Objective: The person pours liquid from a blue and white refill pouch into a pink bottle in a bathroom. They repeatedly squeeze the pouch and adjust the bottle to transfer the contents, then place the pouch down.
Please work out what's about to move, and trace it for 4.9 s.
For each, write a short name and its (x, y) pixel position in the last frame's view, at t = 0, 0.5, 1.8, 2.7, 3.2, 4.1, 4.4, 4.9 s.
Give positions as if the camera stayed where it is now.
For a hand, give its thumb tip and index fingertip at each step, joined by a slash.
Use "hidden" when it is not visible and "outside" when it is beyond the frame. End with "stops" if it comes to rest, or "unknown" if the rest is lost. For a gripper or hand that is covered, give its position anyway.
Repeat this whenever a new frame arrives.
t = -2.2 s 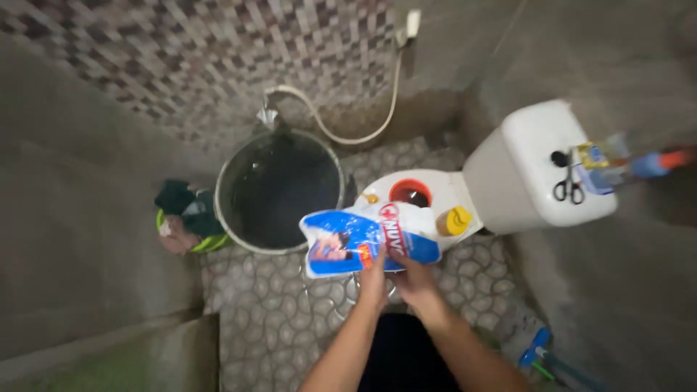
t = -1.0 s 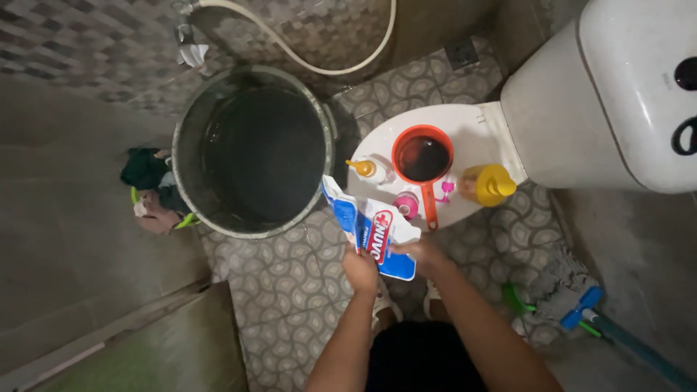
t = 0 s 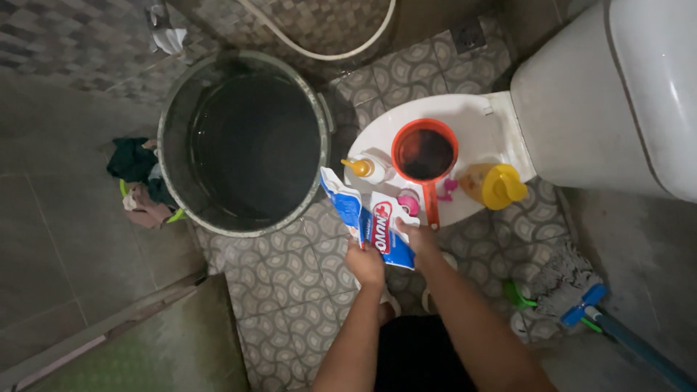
blue and white Nuvo refill pouch: (371, 221) (374, 226) (365, 235) (420, 271) (426, 207) (472, 205) (453, 237) (442, 263)
left hand: (363, 244)/(360, 239) (363, 247)/(362, 242) (356, 246)/(376, 265) (377, 274)/(367, 275) (407, 303)/(405, 268) (429, 292)/(419, 285) (411, 317)/(398, 313) (398, 263)/(395, 245)
right hand: (380, 213)/(400, 226) (382, 235)/(388, 235) (384, 234)/(387, 230) (464, 224)/(479, 197) (388, 333)/(410, 285) (451, 248)/(468, 259) (463, 237)/(480, 241) (421, 267)/(440, 253)

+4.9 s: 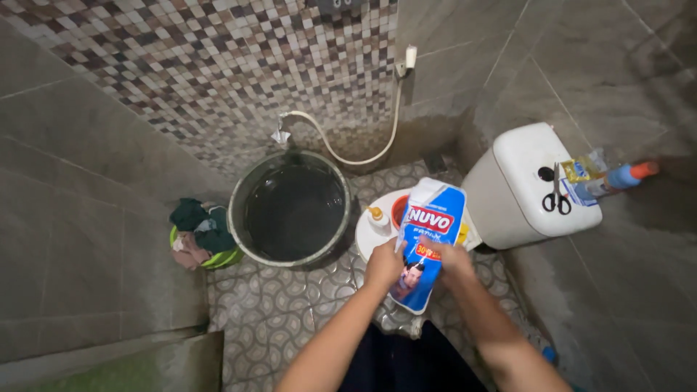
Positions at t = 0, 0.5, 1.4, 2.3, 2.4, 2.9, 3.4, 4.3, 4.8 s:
blue and white Nuvo refill pouch: (426, 243) (418, 254) (355, 248) (367, 254) (371, 256) stops
left hand: (404, 242)/(401, 242) (399, 254)/(395, 259) (382, 267)/(369, 264) (375, 272)/(372, 278) (376, 275)/(374, 279) (374, 273)/(373, 278) (374, 268)/(372, 273) (377, 271)/(378, 279) (375, 271)/(378, 284)
right hand: (417, 236)/(425, 240) (447, 233)/(459, 242) (379, 280)/(381, 281) (378, 262)/(379, 268) (379, 264)/(380, 272) (385, 264)/(390, 271) (390, 256)/(384, 264) (385, 250)/(386, 262) (397, 265)/(400, 265)

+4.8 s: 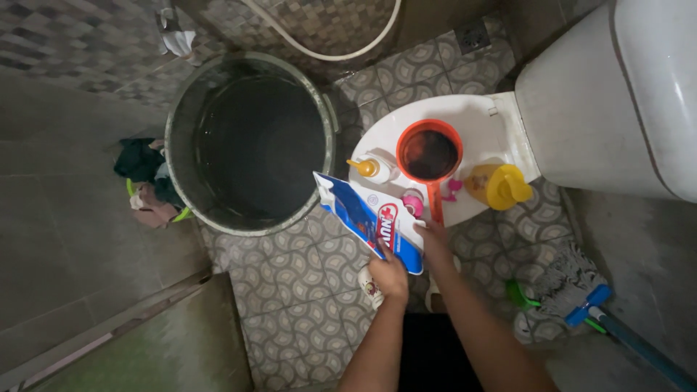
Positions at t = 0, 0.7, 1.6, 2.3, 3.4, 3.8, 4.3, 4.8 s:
blue and white Nuvo refill pouch: (372, 220) (365, 220) (350, 231) (413, 262) (446, 176) (479, 167) (501, 165) (476, 153)
left hand: (380, 239)/(386, 251) (372, 240)/(378, 250) (360, 255)/(381, 267) (315, 271)/(287, 235) (363, 225)/(388, 237) (358, 205)/(377, 200) (391, 250)/(377, 255) (447, 301)/(415, 258)
right hand: (412, 221)/(418, 216) (406, 223)/(418, 204) (420, 223)/(419, 225) (504, 266)/(534, 281) (399, 269)/(418, 267) (407, 280)/(429, 258) (437, 277)/(456, 271) (414, 310)/(431, 312)

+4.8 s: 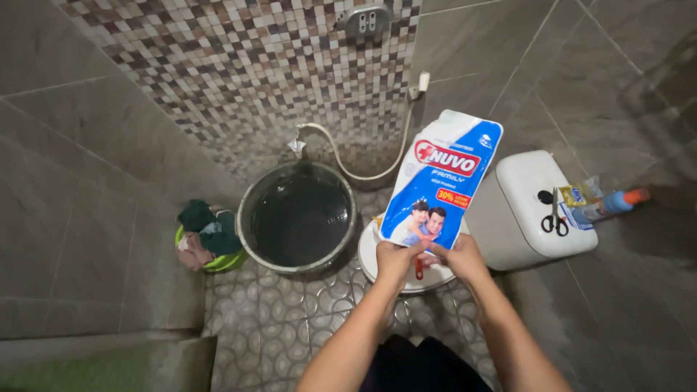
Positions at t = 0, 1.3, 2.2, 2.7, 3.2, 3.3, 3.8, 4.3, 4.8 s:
blue and white Nuvo refill pouch: (441, 182) (468, 203) (461, 216) (453, 220) (439, 216) (427, 217) (383, 237) (364, 238) (359, 255)
left hand: (431, 243)/(417, 233) (421, 247)/(420, 250) (409, 255)/(409, 257) (408, 248)/(404, 250) (388, 226)/(389, 232) (370, 240)/(384, 223) (398, 256)/(382, 246) (379, 250)/(366, 247) (381, 270)/(368, 266)
right hand: (418, 243)/(425, 245) (462, 221)/(462, 228) (458, 222)/(468, 226) (450, 224)/(462, 222) (466, 222)/(466, 229) (456, 222)/(447, 225) (415, 238)/(428, 230) (397, 272)/(402, 265) (407, 260)/(407, 270)

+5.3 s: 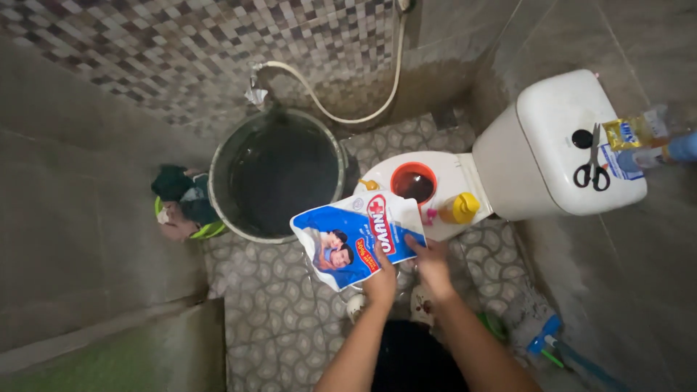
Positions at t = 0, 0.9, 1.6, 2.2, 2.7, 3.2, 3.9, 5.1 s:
blue and white Nuvo refill pouch: (357, 236) (364, 242) (363, 246) (364, 248) (363, 244) (364, 243) (365, 243) (370, 252)
left hand: (382, 244)/(368, 241) (389, 254)/(380, 252) (378, 261)/(365, 255) (380, 261)/(368, 254) (375, 256)/(364, 249) (376, 258)/(366, 252) (382, 252)/(375, 251) (376, 268)/(367, 271)
right hand: (402, 228)/(405, 242) (384, 223)/(395, 230) (384, 252)/(388, 244) (384, 241)/(394, 248) (389, 254)/(387, 246) (392, 243)/(394, 250) (383, 234)/(393, 244) (396, 243)/(399, 249)

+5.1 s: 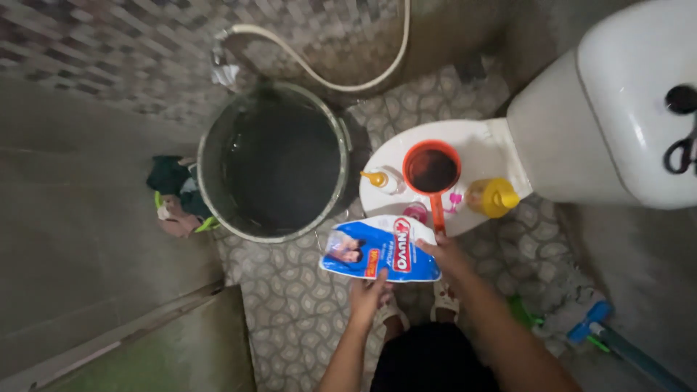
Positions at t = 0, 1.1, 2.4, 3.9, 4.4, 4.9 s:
blue and white Nuvo refill pouch: (380, 249) (427, 180) (469, 223) (443, 218) (437, 219) (467, 227)
left hand: (389, 269)/(379, 268) (445, 266)/(426, 239) (438, 273)/(423, 261) (423, 278)/(405, 285) (425, 253)/(416, 235) (444, 249)/(436, 241)
right hand: (410, 240)/(415, 245) (455, 265)/(465, 242) (415, 296)/(435, 264) (438, 283)/(462, 276) (456, 271)/(463, 281) (477, 276)/(484, 285)

